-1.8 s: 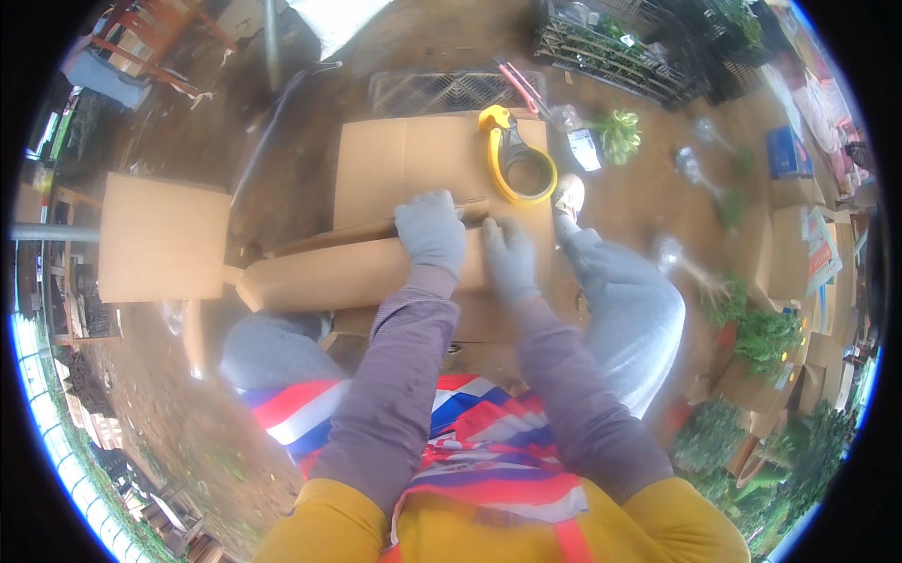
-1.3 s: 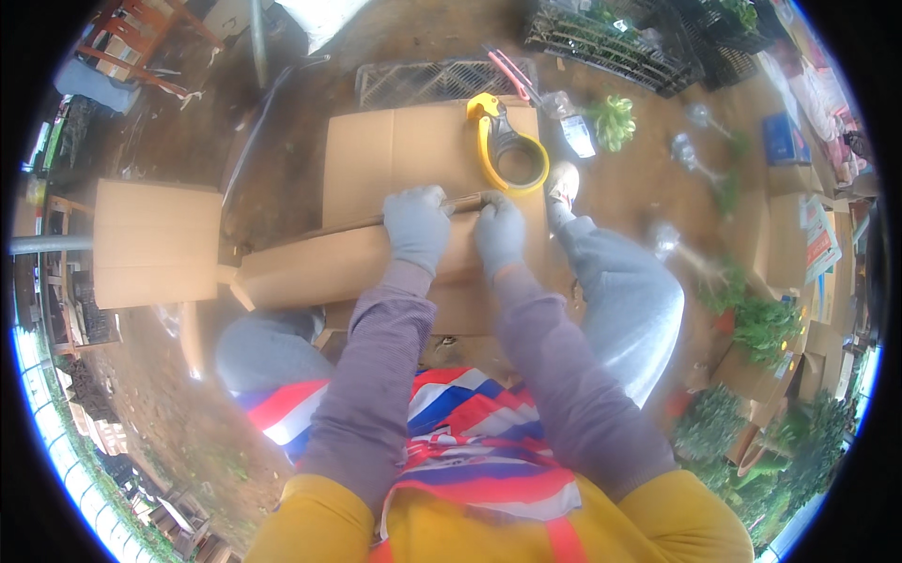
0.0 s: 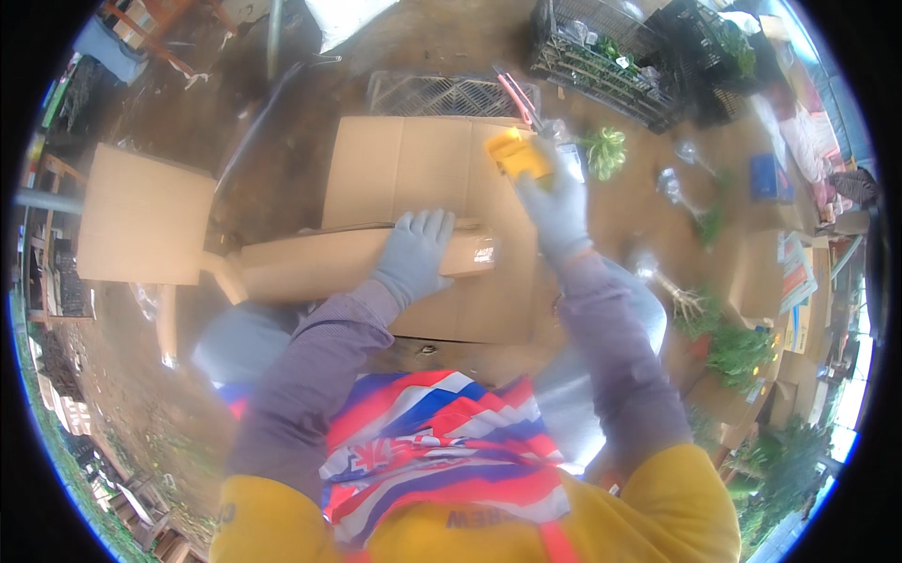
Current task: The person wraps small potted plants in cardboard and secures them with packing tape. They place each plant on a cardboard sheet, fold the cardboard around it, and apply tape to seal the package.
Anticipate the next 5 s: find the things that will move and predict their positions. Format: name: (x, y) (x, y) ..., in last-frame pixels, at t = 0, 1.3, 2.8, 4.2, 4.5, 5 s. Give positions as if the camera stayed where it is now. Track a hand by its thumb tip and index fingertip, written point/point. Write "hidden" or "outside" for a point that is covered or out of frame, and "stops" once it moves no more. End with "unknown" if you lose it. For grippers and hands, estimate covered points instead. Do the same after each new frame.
rolled cardboard plant package: (364, 262) (375, 217) (375, 237) (379, 231) (368, 206) (384, 262)
yellow tape dispenser: (524, 158) (495, 252) (456, 365) (461, 266) (431, 206) (457, 246)
left hand: (446, 278)/(446, 214) (438, 209)/(439, 189) (397, 248)/(383, 213) (405, 246)/(391, 196) (387, 209)/(374, 162) (408, 254)/(401, 217)
right hand: (514, 179)/(527, 146) (488, 260)/(514, 235) (464, 346)/(475, 309) (466, 292)/(486, 247) (431, 217)/(456, 178) (451, 229)/(478, 195)

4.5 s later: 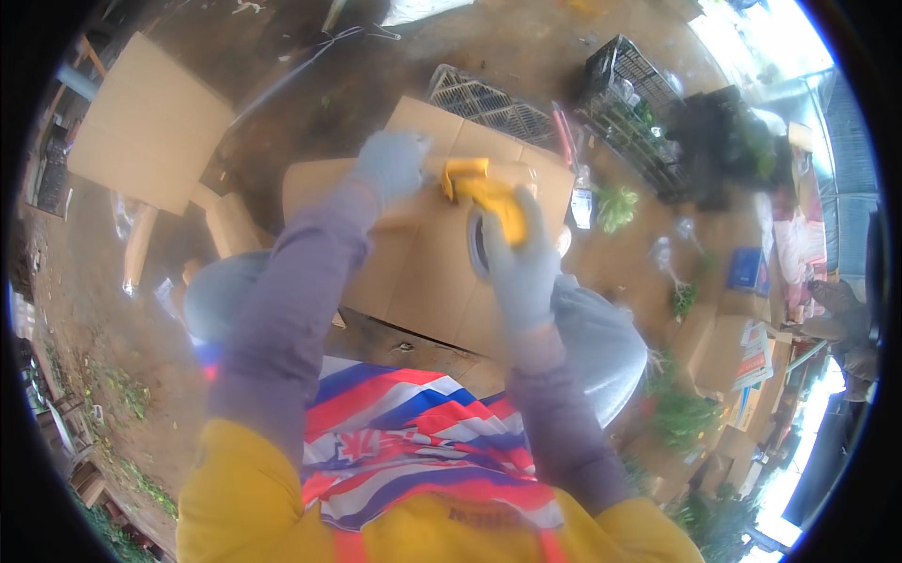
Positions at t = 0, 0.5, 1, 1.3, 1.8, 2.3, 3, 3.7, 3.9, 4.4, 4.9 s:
rolled cardboard plant package: (406, 191) (406, 251) (408, 198) (404, 182) (420, 159) (400, 202) (404, 191) (412, 169) (387, 217) (412, 163) (412, 152)
yellow tape dispenser: (488, 214) (507, 259) (499, 199) (492, 183) (490, 231) (593, 268) (550, 270) (553, 231) (545, 258) (552, 236) (545, 230)
left hand: (425, 201)/(424, 151) (432, 250)/(438, 213) (435, 210)/(442, 157) (428, 197)/(433, 154) (443, 188)/(469, 127) (444, 224)/(463, 193) (457, 226)/(464, 198) (461, 207)/(490, 176) (441, 258)/(465, 214) (462, 217)/(491, 171) (461, 188)/(489, 170)
right hand: (487, 225)/(519, 196) (513, 243)/(538, 219) (500, 203)/(530, 181) (498, 176)/(524, 161) (501, 224)/(521, 211) (621, 250)/(621, 240) (567, 266)/(575, 255) (581, 229)/(584, 219) (559, 254)/(575, 232) (573, 242)/(585, 228) (571, 224)/(577, 218)

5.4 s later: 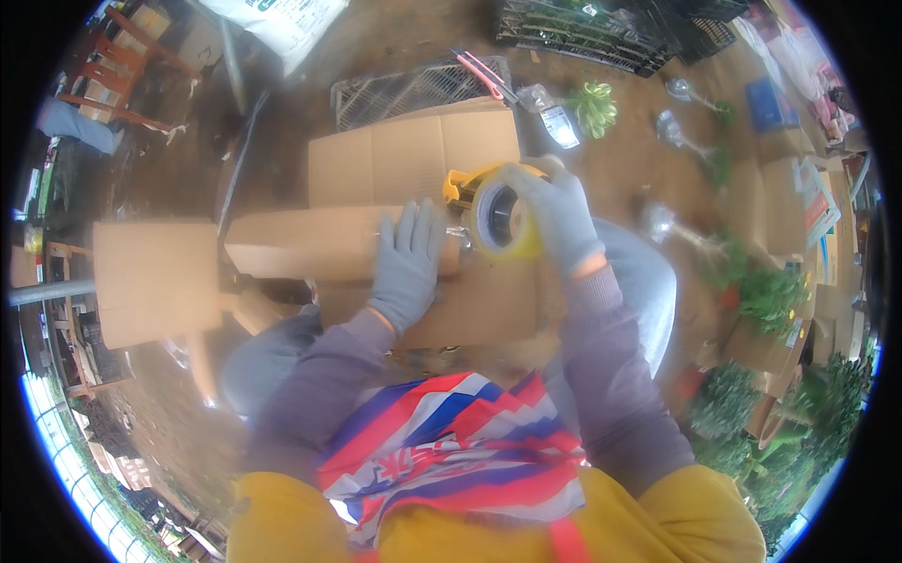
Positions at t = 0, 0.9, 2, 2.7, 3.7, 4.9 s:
rolled cardboard plant package: (345, 242) (352, 199) (369, 170) (358, 179) (348, 220) (343, 234)
yellow tape dispenser: (496, 205) (598, 221) (656, 184) (641, 184) (602, 188) (554, 191)
left hand: (429, 252)/(437, 209) (459, 221)/(464, 198) (454, 186)/(455, 140) (447, 175)/(438, 143) (419, 262)/(446, 193) (398, 268)/(402, 208)
right hand: (514, 179)/(518, 172) (582, 214)/(588, 189) (632, 166)/(622, 155) (622, 163)/(613, 155) (590, 162)/(580, 154) (562, 162)/(553, 160)

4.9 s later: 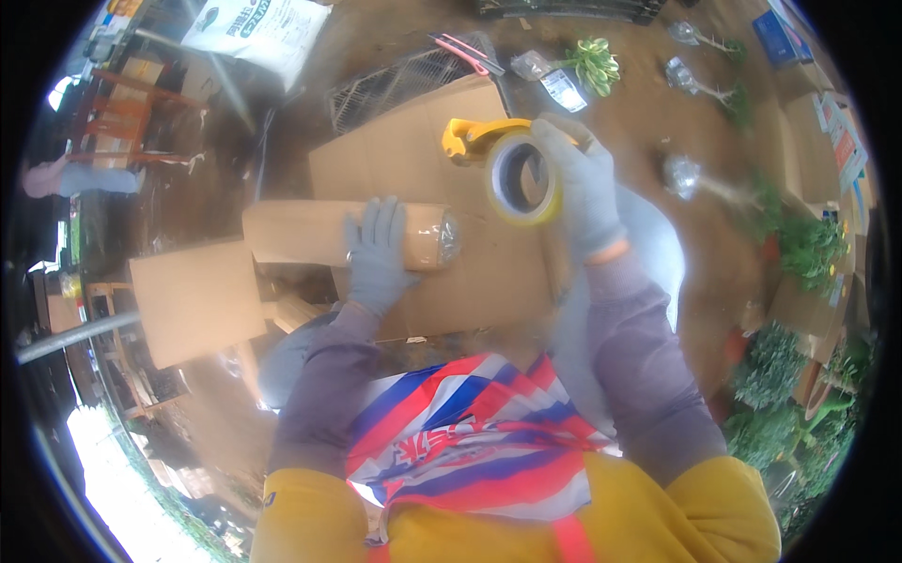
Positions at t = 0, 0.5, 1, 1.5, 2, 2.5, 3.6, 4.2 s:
rolled cardboard plant package: (350, 234) (349, 225) (349, 204) (348, 200) (340, 206) (341, 205) (202, 245) (272, 285)
yellow tape dispenser: (512, 163) (462, 149) (534, 251) (394, 293) (438, 116) (397, 132) (397, 132) hidden
left hand: (410, 258)/(400, 200) (414, 250)/(401, 209) (428, 225)/(405, 159) (425, 217)/(428, 155) (421, 226)/(402, 184) (415, 252)/(406, 237) (155, 437)/(130, 380) (180, 414)/(177, 391)
right hand: (536, 129)/(534, 127) (500, 104)/(496, 115) (580, 221)/(576, 201) (414, 258)/(418, 253) (486, 155)/(465, 138) (445, 224)/(435, 163) (331, 223)/(290, 206) (328, 266)/(297, 230)

